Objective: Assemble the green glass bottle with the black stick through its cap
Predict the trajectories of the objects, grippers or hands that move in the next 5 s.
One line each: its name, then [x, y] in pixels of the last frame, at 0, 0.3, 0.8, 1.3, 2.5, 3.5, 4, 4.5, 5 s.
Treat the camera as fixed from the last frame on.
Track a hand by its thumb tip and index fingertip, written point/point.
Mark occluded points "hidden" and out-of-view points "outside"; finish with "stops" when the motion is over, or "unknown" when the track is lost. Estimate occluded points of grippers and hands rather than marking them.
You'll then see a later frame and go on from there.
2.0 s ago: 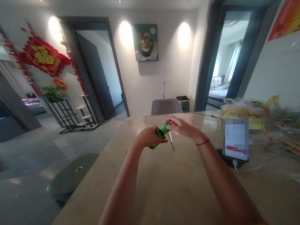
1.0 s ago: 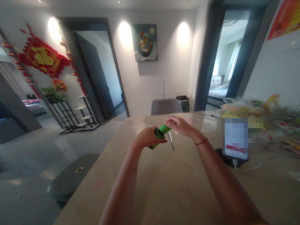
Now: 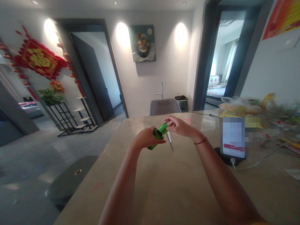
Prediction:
right hand: [166, 128]/[163, 123] [165, 128]/[164, 125] [165, 126]/[167, 128] [166, 128]/[166, 127] [166, 128]/[164, 119] [165, 126]/[164, 123] [164, 124]/[161, 117] [165, 126]/[162, 117] [163, 125]/[163, 121]

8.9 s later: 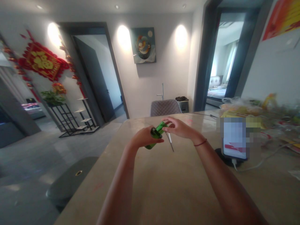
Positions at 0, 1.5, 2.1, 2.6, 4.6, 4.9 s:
green glass bottle: [153, 137] [152, 135] [147, 124] [154, 120] [156, 146] [157, 147]
green bottle cap: [160, 128] [184, 136] stops
left hand: [164, 141]/[156, 134] [161, 138]/[155, 131] [154, 120]/[145, 119] [153, 119]/[152, 111] [157, 147]/[157, 144] [156, 149]/[157, 144]
right hand: [164, 130]/[161, 121] [169, 136]/[167, 129] [144, 136]/[147, 127] [153, 129]/[153, 122] [159, 155]/[156, 147] [163, 150]/[160, 148]

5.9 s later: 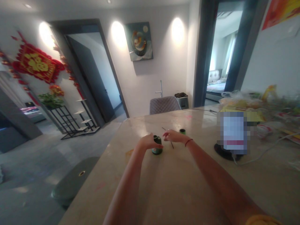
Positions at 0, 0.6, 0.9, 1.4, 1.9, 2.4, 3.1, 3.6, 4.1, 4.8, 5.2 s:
short white stick: [169, 132] [169, 132] [169, 132] [169, 132] [169, 132] [169, 132] [167, 133] [165, 134] [158, 126] [153, 135] hidden
right hand: [165, 141]/[163, 138] [160, 150]/[155, 139] [161, 150]/[156, 138] [161, 150]/[157, 138] [166, 147]/[160, 141] [173, 145]/[172, 141] [170, 137]/[170, 135] [172, 128]/[171, 130] [166, 114]/[163, 114] [157, 130]/[154, 129] [155, 133]/[154, 132]

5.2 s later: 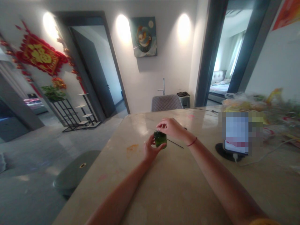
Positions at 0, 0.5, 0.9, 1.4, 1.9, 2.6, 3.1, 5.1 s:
thin black stick: [170, 141] [170, 141] [177, 147] [176, 148] [172, 126] [172, 110] [161, 120] [161, 124]

